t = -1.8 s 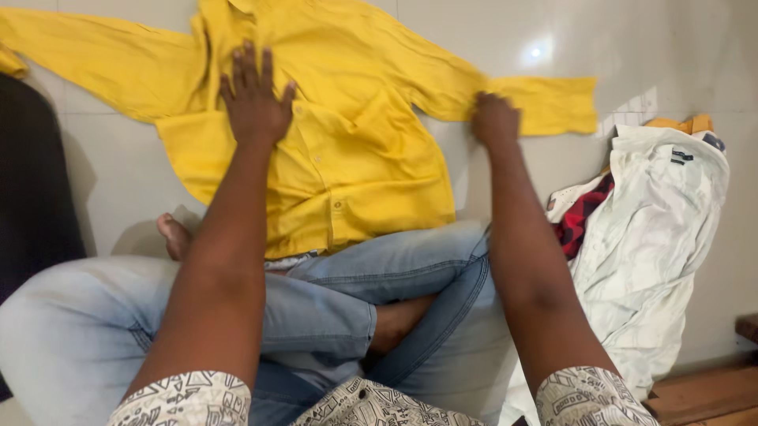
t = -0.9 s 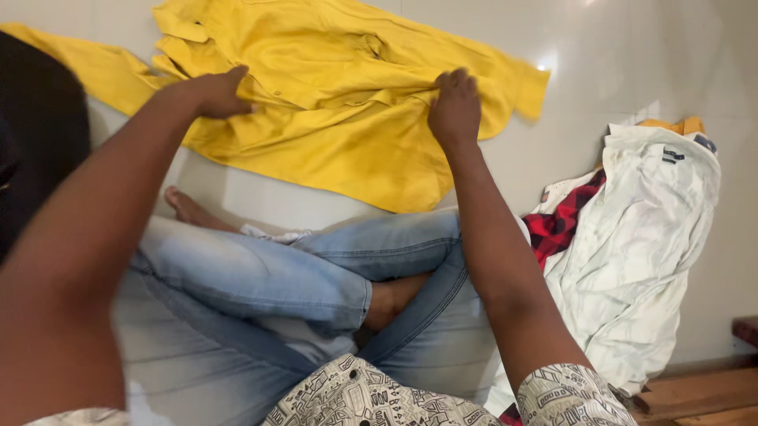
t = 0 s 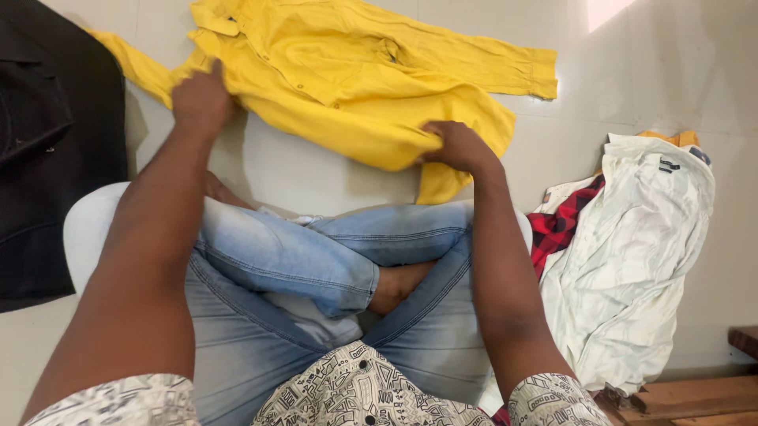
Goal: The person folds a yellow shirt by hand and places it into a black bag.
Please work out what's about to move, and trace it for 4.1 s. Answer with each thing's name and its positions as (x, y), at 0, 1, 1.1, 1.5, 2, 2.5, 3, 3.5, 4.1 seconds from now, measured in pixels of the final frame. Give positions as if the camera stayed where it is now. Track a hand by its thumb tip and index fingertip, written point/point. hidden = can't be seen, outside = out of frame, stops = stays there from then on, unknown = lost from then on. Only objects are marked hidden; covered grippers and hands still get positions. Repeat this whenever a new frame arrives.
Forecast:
yellow long-sleeved shirt: (349, 83) (367, 63) (364, 63) (365, 69) (373, 57) (369, 79) (362, 77) (353, 77) (366, 77)
left hand: (222, 92)/(213, 61) (233, 12)/outside (259, 35)/outside (362, 183)/(369, 163) (276, 138)/(274, 137) (295, 165)/(274, 124) (289, 174)/(267, 141) (285, 173)/(269, 143) (264, 179)/(262, 157)
right hand: (427, 150)/(430, 125) (530, 57)/(482, 64) (474, 77)/(463, 78) (475, 129)/(481, 122) (520, 95)/(527, 91) (482, 129)/(505, 113) (497, 105)/(513, 82) (446, 109)/(448, 94) (506, 105)/(528, 103)

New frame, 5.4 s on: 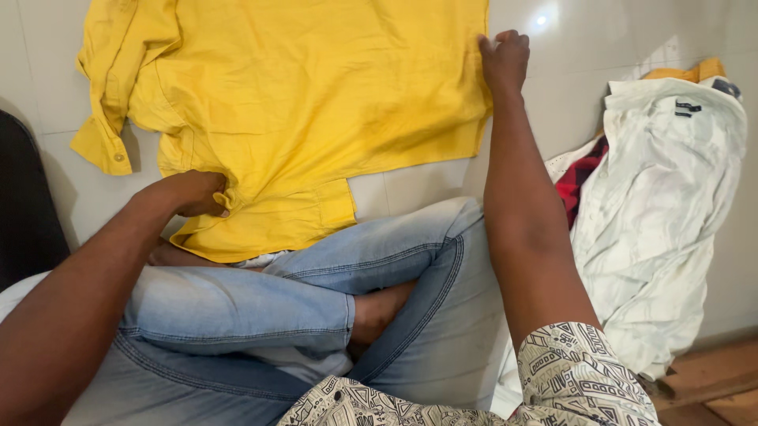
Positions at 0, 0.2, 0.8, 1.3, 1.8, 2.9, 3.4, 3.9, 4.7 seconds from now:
yellow long-sleeved shirt: (314, 83) (304, 80) (310, 83) (304, 85) (328, 96) (312, 84) (328, 80) (328, 70) (331, 76)
left hand: (225, 217)/(220, 192) (220, 218)/(214, 193) (217, 216)/(213, 190) (221, 224)/(222, 186) (254, 216)/(240, 197) unknown
right hand: (482, 39)/(499, 42) (467, 38)/(485, 40) (495, 47)/(509, 56) (452, 88)/(468, 51) (444, 135)/(465, 92) (289, 216)/(260, 189) (424, 118)/(437, 82) (417, 121)/(435, 69) (342, 170)/(349, 157)

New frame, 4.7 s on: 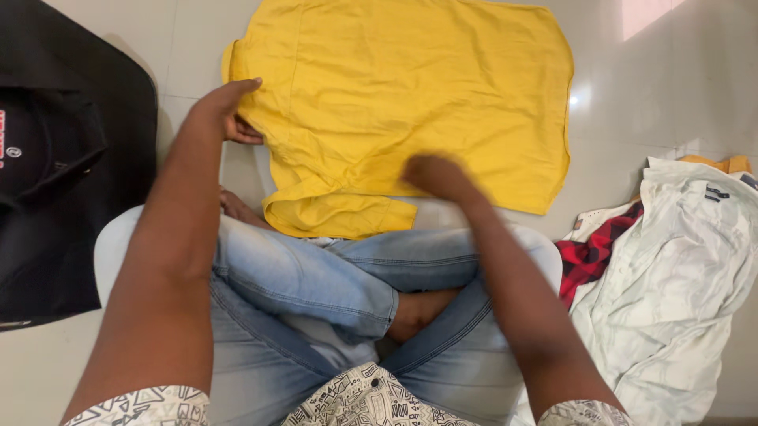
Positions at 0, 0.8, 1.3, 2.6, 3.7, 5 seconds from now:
yellow long-sleeved shirt: (409, 101) (405, 103) (388, 96) (374, 94) (359, 78) (389, 66)
left hand: (262, 85)/(250, 103) (269, 102)/(263, 106) (294, 121)/(278, 76) (318, 113)/(297, 75) (295, 67)/(268, 26) (268, 17)/outside
right hand: (403, 185)/(410, 175) (328, 253)/(318, 239) (469, 153)/(495, 113) (465, 118)/(482, 88) (387, 99)/(394, 64) (315, 28)/(322, 3)

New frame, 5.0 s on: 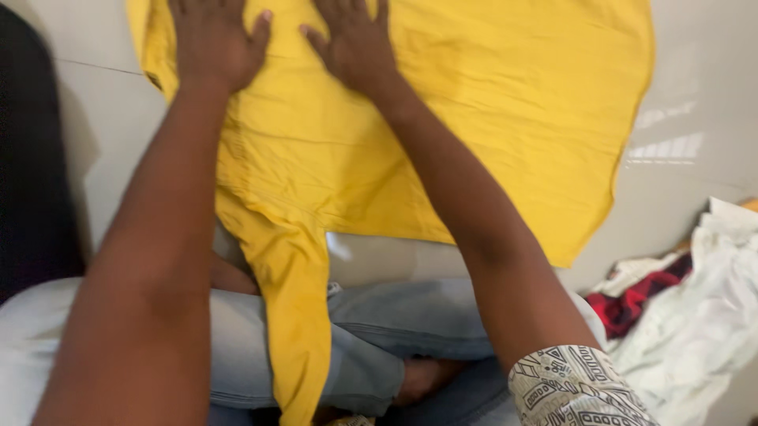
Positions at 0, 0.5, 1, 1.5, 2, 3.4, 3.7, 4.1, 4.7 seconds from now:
yellow long-sleeved shirt: (409, 95) (398, 106) (396, 111) (422, 141) (407, 131) (416, 147) (418, 149) (423, 150) (410, 146)
left hand: (258, 19)/outside (261, 26)/outside (272, 30)/(240, 8) (273, 253)/(270, 189) (284, 238)/(271, 181) (248, 189)/(261, 176) (249, 168)/(257, 157) (250, 189)/(272, 175) (229, 151)/(237, 139)
right hand: (320, 33)/outside (595, 68)/(627, 48) (560, 111)/(581, 79) (349, 153)/(350, 178) (580, 216)/(571, 244) (564, 237)/(556, 231) (565, 230)/(560, 222) (571, 234)/(562, 224) (588, 215)/(590, 208)

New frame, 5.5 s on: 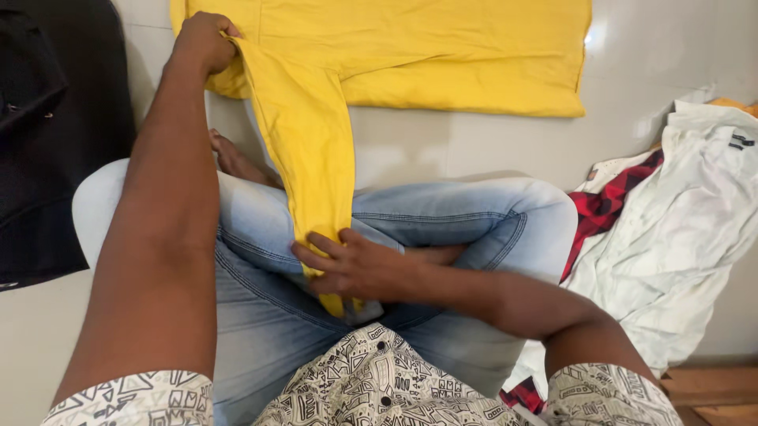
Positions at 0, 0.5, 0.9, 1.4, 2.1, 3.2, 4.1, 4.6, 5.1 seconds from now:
yellow long-sleeved shirt: (391, 47) (389, 35) (373, 45) (382, 47) (366, 49) (370, 35) (382, 35) (374, 38) (383, 39)
left hand: (229, 50)/(235, 41) (240, 50)/(233, 42) (224, 45)/(211, 55) (209, 26)/(204, 53) (222, 67)/(201, 49) (283, 89)/(246, 71) (215, 77)/(185, 54) (271, 101)/(247, 99) (275, 121)/(242, 105)
right hand: (343, 282)/(308, 281) (596, 11)/outside (583, 73)/(583, 68) (555, 74)/(568, 77) (556, 70)/(562, 80) (351, 88)/(356, 44) (537, 81)/(560, 48) (417, 77)/(419, 101) (502, 117)/(513, 142)

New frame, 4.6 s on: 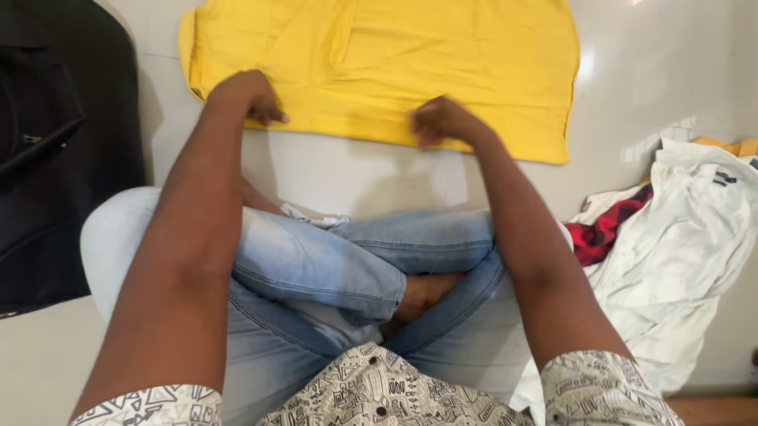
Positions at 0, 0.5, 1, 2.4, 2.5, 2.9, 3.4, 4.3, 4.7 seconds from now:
yellow long-sleeved shirt: (385, 69) (394, 70) (395, 70) hidden hidden (403, 75) (385, 78) (389, 78) (383, 82)
left hand: (285, 123)/(263, 121) (288, 142)/(257, 126) (285, 136)/(259, 117) unknown
right hand: (424, 106)/(426, 127) (504, 144)/(514, 168) (477, 144)/(495, 145) (482, 68)/(475, 71) (518, 58)/(493, 69) (523, 77)/(509, 83) (511, 77)/(517, 53) (524, 114)/(525, 101) (533, 136)/(530, 125)

